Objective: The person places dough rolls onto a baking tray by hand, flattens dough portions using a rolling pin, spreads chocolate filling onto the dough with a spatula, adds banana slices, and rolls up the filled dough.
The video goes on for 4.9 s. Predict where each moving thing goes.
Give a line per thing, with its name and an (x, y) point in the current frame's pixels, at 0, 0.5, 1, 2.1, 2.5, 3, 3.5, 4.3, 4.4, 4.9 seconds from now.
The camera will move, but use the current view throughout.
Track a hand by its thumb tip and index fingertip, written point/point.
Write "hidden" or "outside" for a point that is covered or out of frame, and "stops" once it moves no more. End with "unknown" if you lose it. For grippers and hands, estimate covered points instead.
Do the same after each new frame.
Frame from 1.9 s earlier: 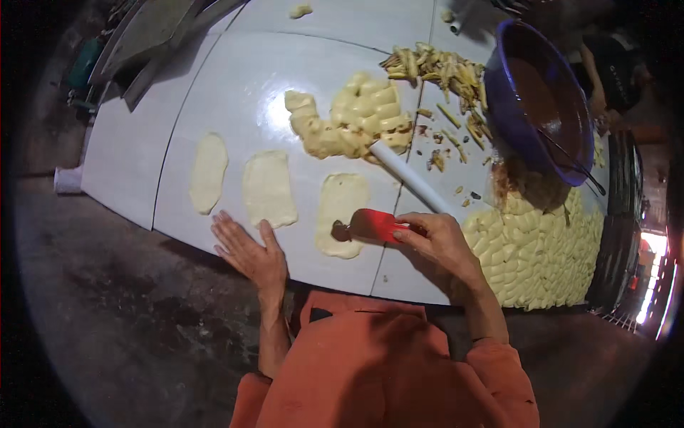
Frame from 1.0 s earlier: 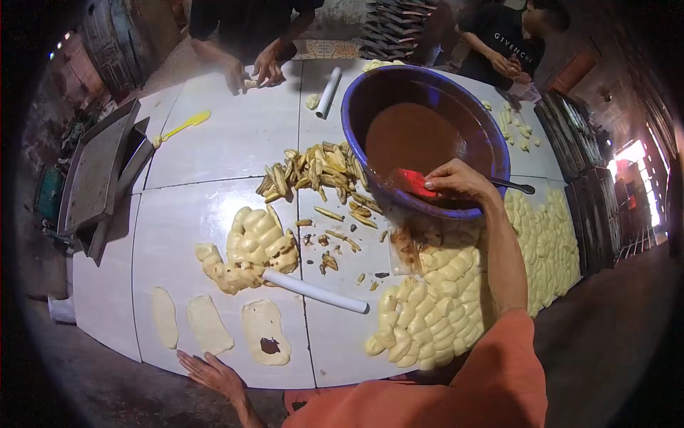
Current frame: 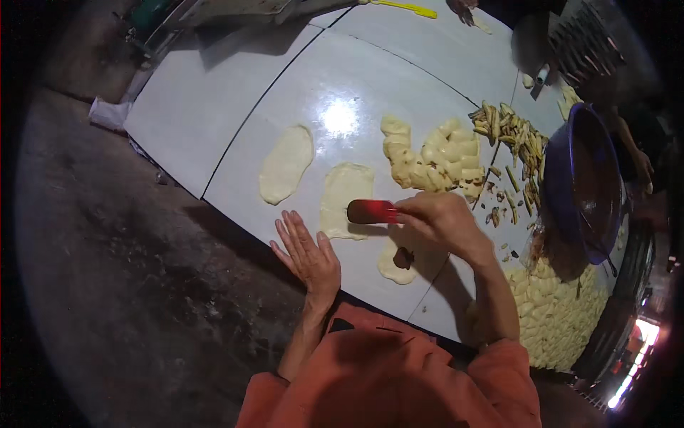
red spatula: (379, 212) (360, 207) (369, 207) (559, 203) (568, 208) (544, 190) (301, 182) (318, 177) (318, 179) (383, 167)
left hand: (320, 232)/(293, 209) (335, 233)/(305, 208) (336, 233)/(303, 208) (314, 223)/(279, 201) (311, 221)/(276, 200) (324, 230)/(288, 201) (309, 242)/(300, 204) (308, 214)/(292, 169) (305, 219)/(293, 174) (283, 228)/(276, 194)
right hand: (408, 217)/(404, 203) (390, 219)/(385, 206) (393, 225)/(394, 212) (568, 212)/(567, 207) (576, 215)/(569, 214) (555, 199)/(545, 195) (328, 189)/(322, 177) (327, 190)/(337, 183) (328, 192)/(338, 184) (400, 187)/(399, 181)

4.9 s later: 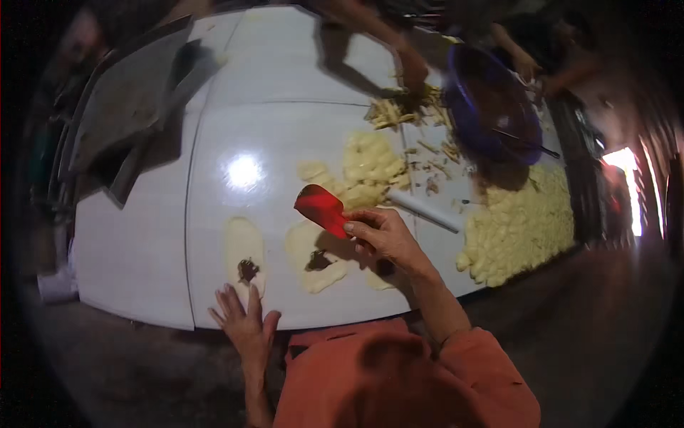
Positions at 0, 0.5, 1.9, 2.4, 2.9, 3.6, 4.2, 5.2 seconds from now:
red spatula: (326, 212) (516, 158) (491, 200) stops
flattened dough piece: (377, 274) (377, 274) (377, 274) (377, 274) (383, 254) (384, 249) (382, 245) (382, 239)
banana slice: hidden hidden (446, 168) (377, 270) (383, 271) hidden hidden hidden
left hand: (275, 308)/(250, 284) (257, 309)/(246, 291) (325, 288)/(326, 273) (370, 300)/(369, 292) (374, 291)/(376, 285) (372, 279)/(375, 266) (362, 270)/(367, 258) (362, 261)/(368, 245)
right hand: (350, 221)/(345, 215) (521, 170)/(521, 164) (451, 178)/(448, 174) (400, 271)/(393, 264) (400, 283)/(398, 276) (397, 272)/(393, 257) (395, 263)/(393, 253) (393, 252)/(390, 238)

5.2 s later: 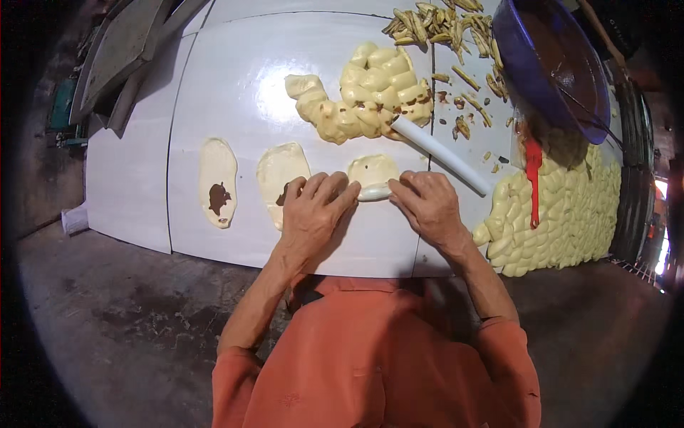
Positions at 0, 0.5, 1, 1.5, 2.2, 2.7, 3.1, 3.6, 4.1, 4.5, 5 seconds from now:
flattened dough piece: (373, 180) (374, 169) (373, 163) (373, 165) (384, 203) stops
banana slice: (466, 78) (466, 78) (466, 78) (466, 78) (461, 72) (354, 160) (286, 207) (294, 205) hidden hidden hidden
left hand: (351, 202)/(359, 184) (349, 196)/(362, 176) (349, 175)/(357, 155) (352, 176)/(358, 162) (332, 217)/(332, 192) (286, 231)/(278, 218) (290, 232)/(286, 222) (290, 225)/(289, 217) (276, 212)/(270, 189) (278, 199)/(276, 187) (280, 201)/(278, 184)
right hand: (394, 198)/(390, 180) (393, 190)/(389, 174) (394, 173)/(386, 153) (387, 176)/(386, 164) (463, 77)/(465, 74) (374, 164)/(369, 152) (310, 207)/(303, 198) (330, 215)/(327, 206) (327, 192)/(318, 177) (317, 184)/(326, 179) (312, 189)/(317, 176)

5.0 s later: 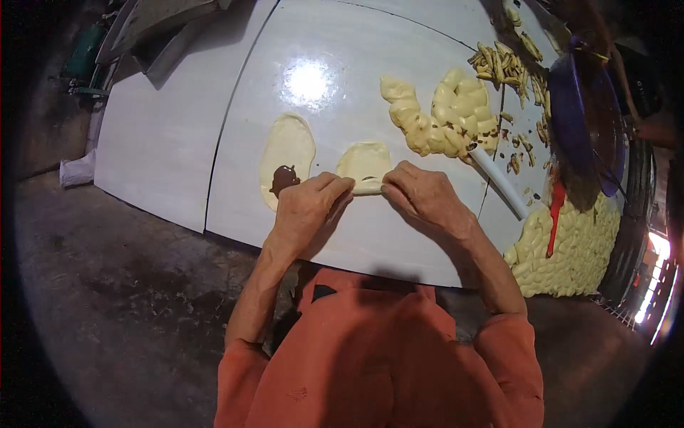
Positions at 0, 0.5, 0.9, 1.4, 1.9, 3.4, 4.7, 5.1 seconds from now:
flattened dough piece: (366, 171) (365, 171) (365, 168) (367, 168) (368, 160) (420, 173) (450, 197) (441, 209)
left hand: (349, 197)/(352, 180) (353, 196)/(351, 179) (350, 196)/(353, 177) (366, 195)/(362, 146) (347, 179)/(352, 159) (391, 180)/(399, 163) (425, 203)/(427, 187) (408, 216)/(422, 197)
right hand: (385, 192)/(391, 180) (394, 189)/(391, 180) (391, 191)/(390, 173) (383, 189)/(381, 151) (390, 175)/(392, 164) (441, 180)/(436, 164) (459, 217)/(469, 195) (453, 225)/(457, 203)

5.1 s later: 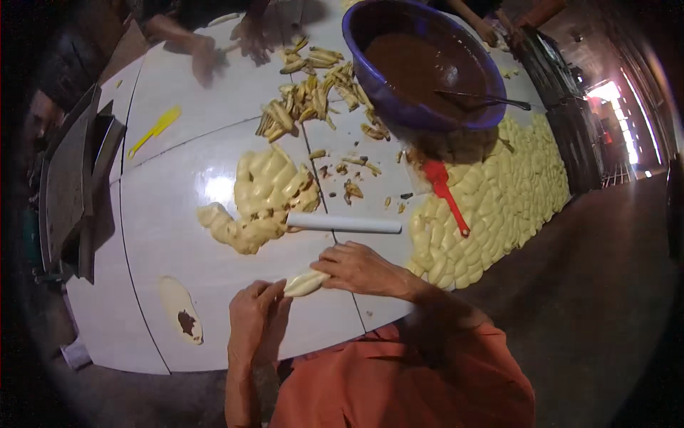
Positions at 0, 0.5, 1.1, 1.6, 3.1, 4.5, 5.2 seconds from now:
banana slice: (355, 160) (355, 160) (358, 161) (351, 175) (189, 323) stops
left hand: (284, 300)/(283, 280) (272, 306)/(264, 291) (268, 299)/(265, 289) (264, 313)/(260, 303) (184, 330)/(180, 321) (192, 344)/(185, 336) (194, 340)/(186, 333)
right hand: (328, 283)/(318, 265) (370, 166)/(373, 158) (378, 174)/(380, 165) (363, 183)/(364, 178) (362, 222)/(366, 213) (379, 160)/(387, 162) (376, 157)/(384, 149)

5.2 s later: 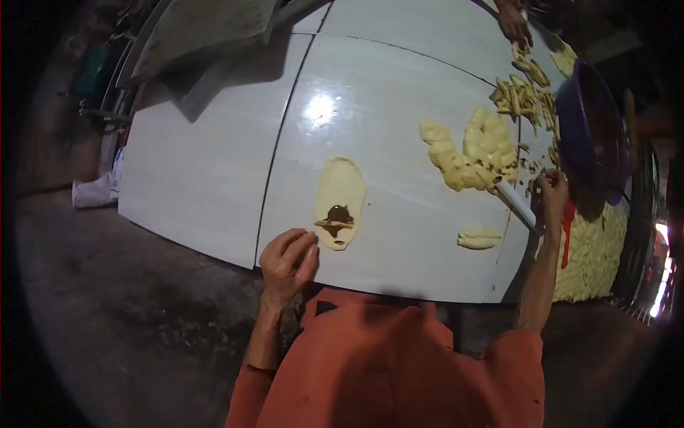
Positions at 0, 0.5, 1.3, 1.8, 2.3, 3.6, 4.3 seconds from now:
narrow flattened dough piece: (339, 203) (339, 203) (340, 202) (338, 195) (339, 194) (342, 186) (343, 188)
small banana piece: (542, 173) (329, 228) (341, 232) hidden hidden hidden hidden
left hand: (313, 243)/(311, 232) (324, 247)/(320, 237) (325, 239)/(322, 232) (307, 217)/(314, 205) (320, 222)/(321, 213) (313, 203)/(325, 186) (335, 225)/(332, 158)
right hand: (541, 173)/(546, 171) (342, 236)/(343, 224) (349, 251)/(351, 239) (357, 231)/(357, 215) (350, 222)/(356, 217) (367, 204)/(368, 194) (350, 216)/(359, 157)

